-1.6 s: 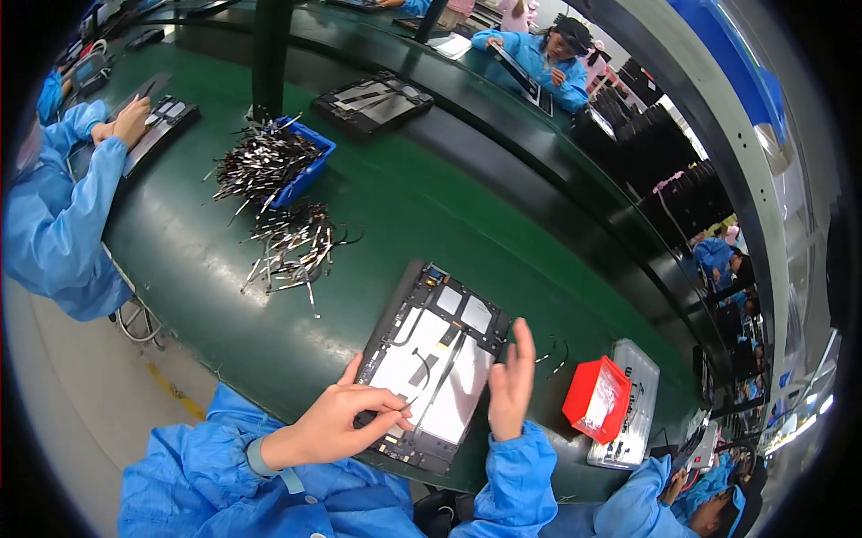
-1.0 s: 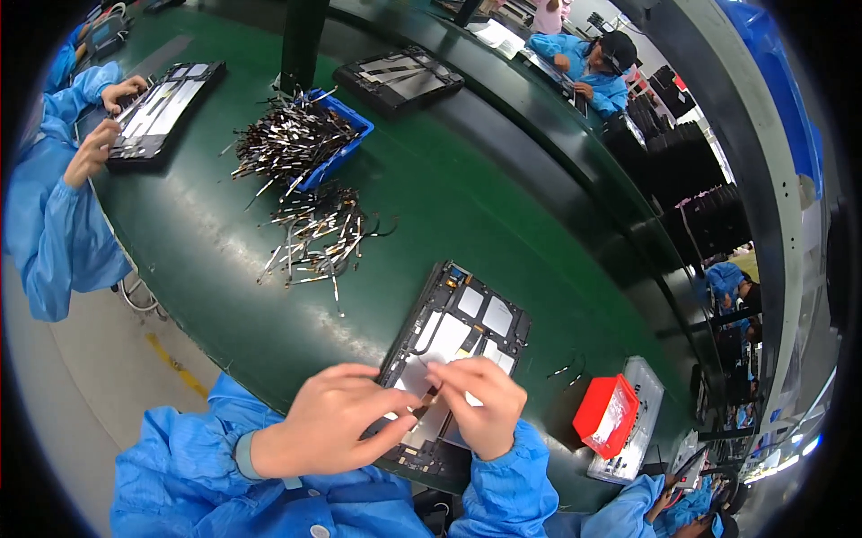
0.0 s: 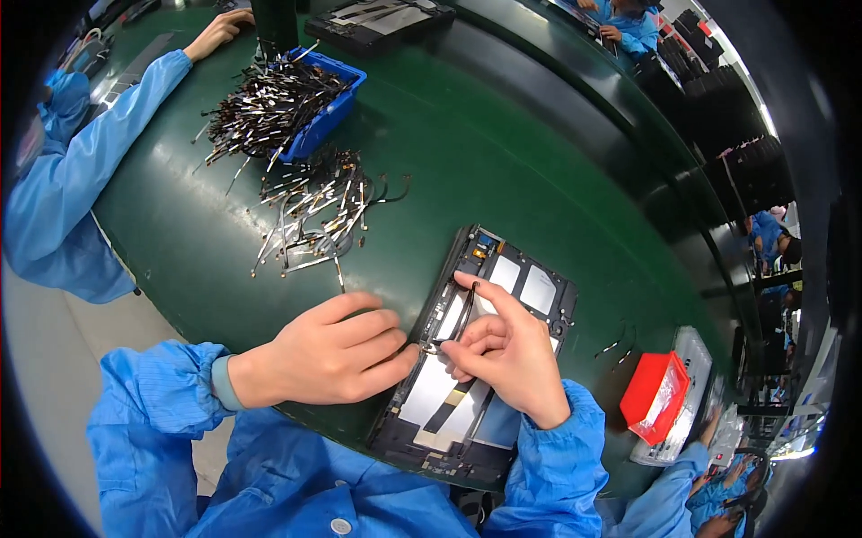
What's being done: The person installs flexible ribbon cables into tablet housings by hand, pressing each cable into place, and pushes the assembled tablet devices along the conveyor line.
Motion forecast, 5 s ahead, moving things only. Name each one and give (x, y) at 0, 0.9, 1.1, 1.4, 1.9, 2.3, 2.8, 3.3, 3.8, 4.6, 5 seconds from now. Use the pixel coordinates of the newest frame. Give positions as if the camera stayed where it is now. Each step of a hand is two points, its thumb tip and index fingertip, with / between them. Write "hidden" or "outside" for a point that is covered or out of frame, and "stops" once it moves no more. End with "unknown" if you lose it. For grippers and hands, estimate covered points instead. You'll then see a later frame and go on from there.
black tablet housing: (478, 356) (478, 356) (478, 356) (478, 356) (478, 356) (478, 356) (478, 356) (478, 356) (479, 368) (525, 217) (561, 119)
left hand: (389, 357)/(407, 347) (383, 358)/(402, 348) (406, 369)/(418, 362) (415, 374)/(423, 371) (429, 393)/(441, 377) (427, 396)/(441, 378) (415, 399)/(430, 374) (394, 369)/(411, 347) (384, 369)/(412, 339) (402, 183)/(398, 181) (407, 181)/(403, 181)
right hand: (447, 348)/(459, 280) (466, 314)/(463, 300) (462, 316)/(461, 302) (461, 317)/(461, 301) (467, 303)/(475, 292) (468, 303)/(481, 287) (478, 340)/(476, 301) (537, 416)/(578, 384) (521, 416)/(554, 386) (576, 264)/(607, 237) (580, 152)/(607, 139)

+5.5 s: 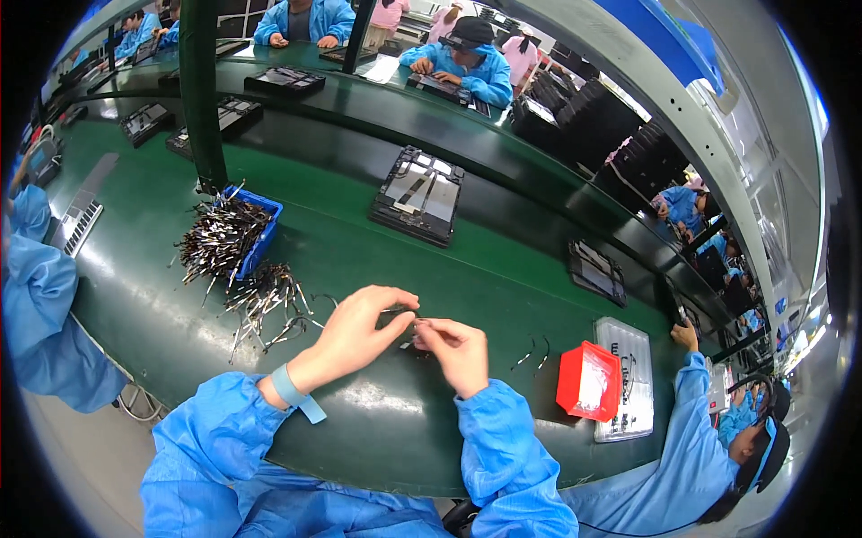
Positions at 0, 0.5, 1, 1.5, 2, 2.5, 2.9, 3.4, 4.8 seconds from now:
black tablet housing: (597, 272) (597, 272) (597, 272) (597, 272) (597, 272) (597, 272) (597, 272) (597, 272) (528, 236)
black ribbon cable: (412, 332) (483, 343) (447, 360) (429, 358) (426, 366) (427, 353) (440, 359) (445, 364) (448, 366)
left hand: (405, 320)/(406, 307) (381, 382)/(398, 340) (382, 359)/(392, 348) (419, 375)/(431, 370) (421, 379)/(431, 374) (413, 387)/(427, 363) (416, 391)/(434, 378) (416, 392)/(428, 387) (423, 394)/(431, 390)
right hand: (421, 330)/(417, 316) (486, 332)/(482, 324) (450, 352)/(448, 336) (440, 365)/(443, 350) (431, 374)/(433, 366) (435, 369)/(436, 361) (525, 363)/(527, 358) (599, 378)/(607, 378) (577, 243)/(576, 253)

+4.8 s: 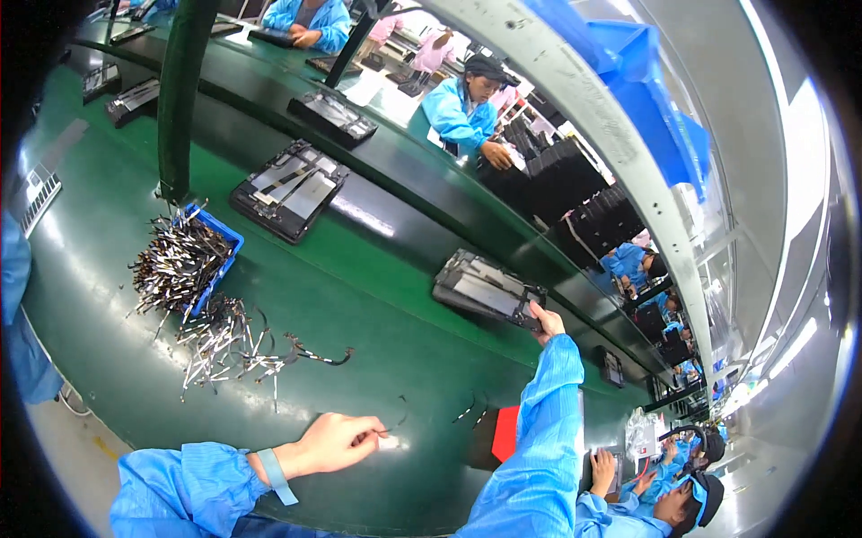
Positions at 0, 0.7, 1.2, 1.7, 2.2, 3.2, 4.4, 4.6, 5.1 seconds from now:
black tablet housing: (488, 289) (392, 454) (382, 454) stops
black ribbon cable: (401, 417) (345, 463) (386, 488) (364, 491) (364, 452) (354, 455) stops
left hand: (376, 441)/(383, 437) (340, 482)/(349, 483) (372, 515)/(378, 516) (356, 531)/(361, 524) (307, 487)/(307, 476) (306, 482)/(321, 472) (347, 489)/(348, 485) stops
right hand: (533, 301)/(530, 309) (412, 397)/(406, 375) (422, 482)/(438, 449) (383, 511)/(357, 495) (352, 466)/(353, 434) (351, 471)/(350, 432) (362, 439)/(364, 427) (362, 434)/(366, 424) (370, 458)/(364, 431)

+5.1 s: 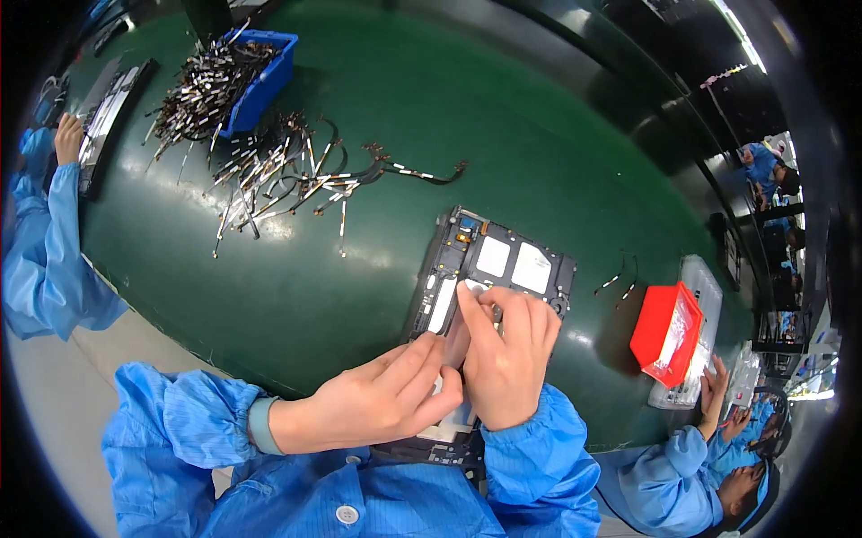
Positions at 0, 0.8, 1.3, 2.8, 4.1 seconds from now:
black tablet housing: (482, 336) (585, 201) (573, 83) (423, 4) (423, 4)
bunch of ribbon cables: hidden hidden hidden (356, 209) (355, 238)
left hand: (427, 383)/(433, 370) (462, 258)/(478, 243) (505, 338)/(504, 342) (320, 198)/(323, 182) (315, 203)/(324, 192)
right hand: (470, 333)/(465, 290) (639, 233)/(659, 202) (600, 97)/(610, 81) (394, 234)/(378, 189) (401, 244)/(375, 205)

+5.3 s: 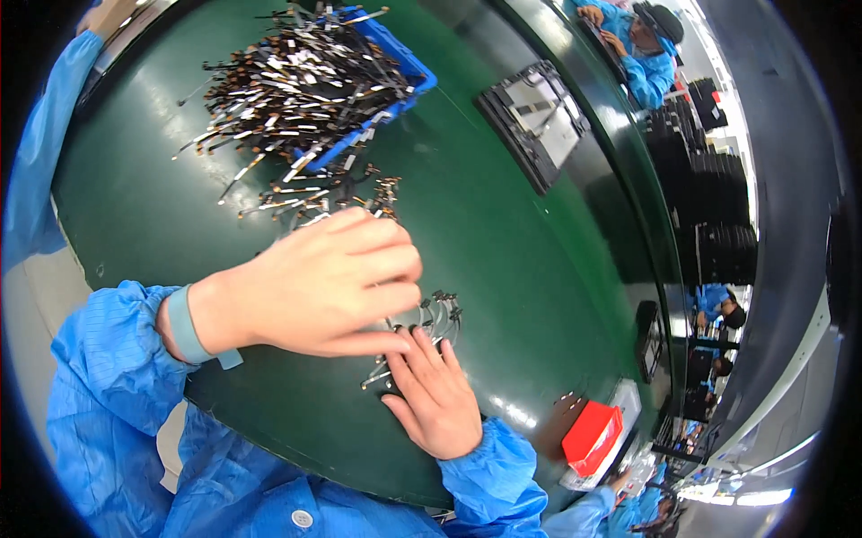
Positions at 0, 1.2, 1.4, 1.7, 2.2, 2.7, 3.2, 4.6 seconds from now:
black ribbon cable: hidden hidden hidden hidden (570, 383) (604, 381) (503, 380) (503, 366)
bunch of ribbon cables: (424, 330) (571, 385) (569, 383) (561, 377) (576, 397) (569, 408) stops
left hand: (400, 352)/(393, 304) (433, 400)/(441, 388) (436, 398)/(445, 387) (500, 421)/(517, 399) (528, 429)/(551, 389) (524, 443)/(538, 423) (493, 368)/(499, 363) (494, 380)/(500, 382)
right hand: (397, 395)/(397, 347) (571, 394)/(580, 380) (577, 386)/(587, 374) (573, 378)/(577, 371) (586, 389)/(598, 380) (588, 405)/(605, 395) (528, 373)/(525, 359) (505, 379)/(517, 372)

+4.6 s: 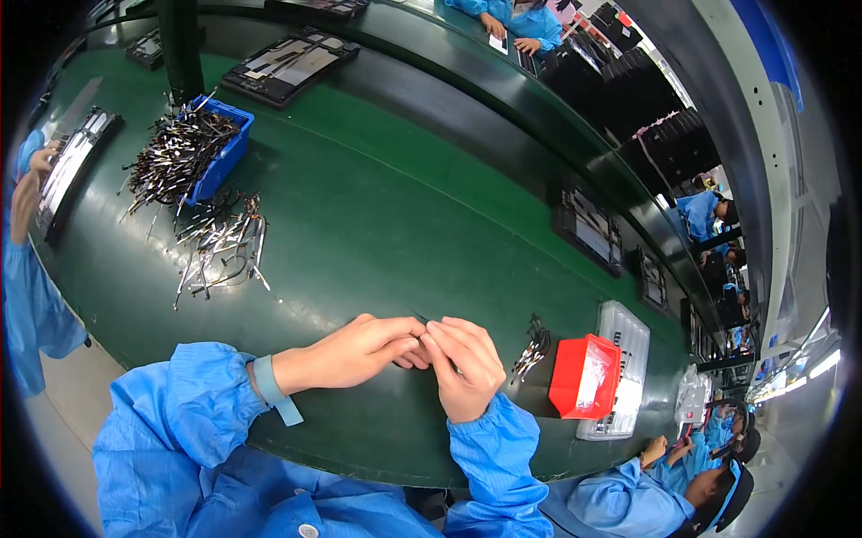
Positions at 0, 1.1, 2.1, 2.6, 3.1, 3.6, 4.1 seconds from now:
black tablet housing: (590, 226) (590, 226) (542, 190) (488, 169) (400, 367) (397, 378) (398, 376)
black ribbon cable: (422, 323) (442, 330) (462, 345) (449, 356) (338, 352) (357, 383) (372, 402)
left hand: (415, 339)/(430, 342) (401, 347)/(428, 346) (417, 363)/(435, 364) (413, 358)/(434, 358) (306, 377)/(325, 382) (322, 407)/(336, 412) (325, 424)/(343, 425)
right hand: (431, 336)/(435, 323) (600, 352)/(606, 341) (569, 222)/(577, 237) (532, 183)/(539, 176) (466, 347)/(459, 256) (444, 376)/(456, 342) (431, 402)/(434, 378)

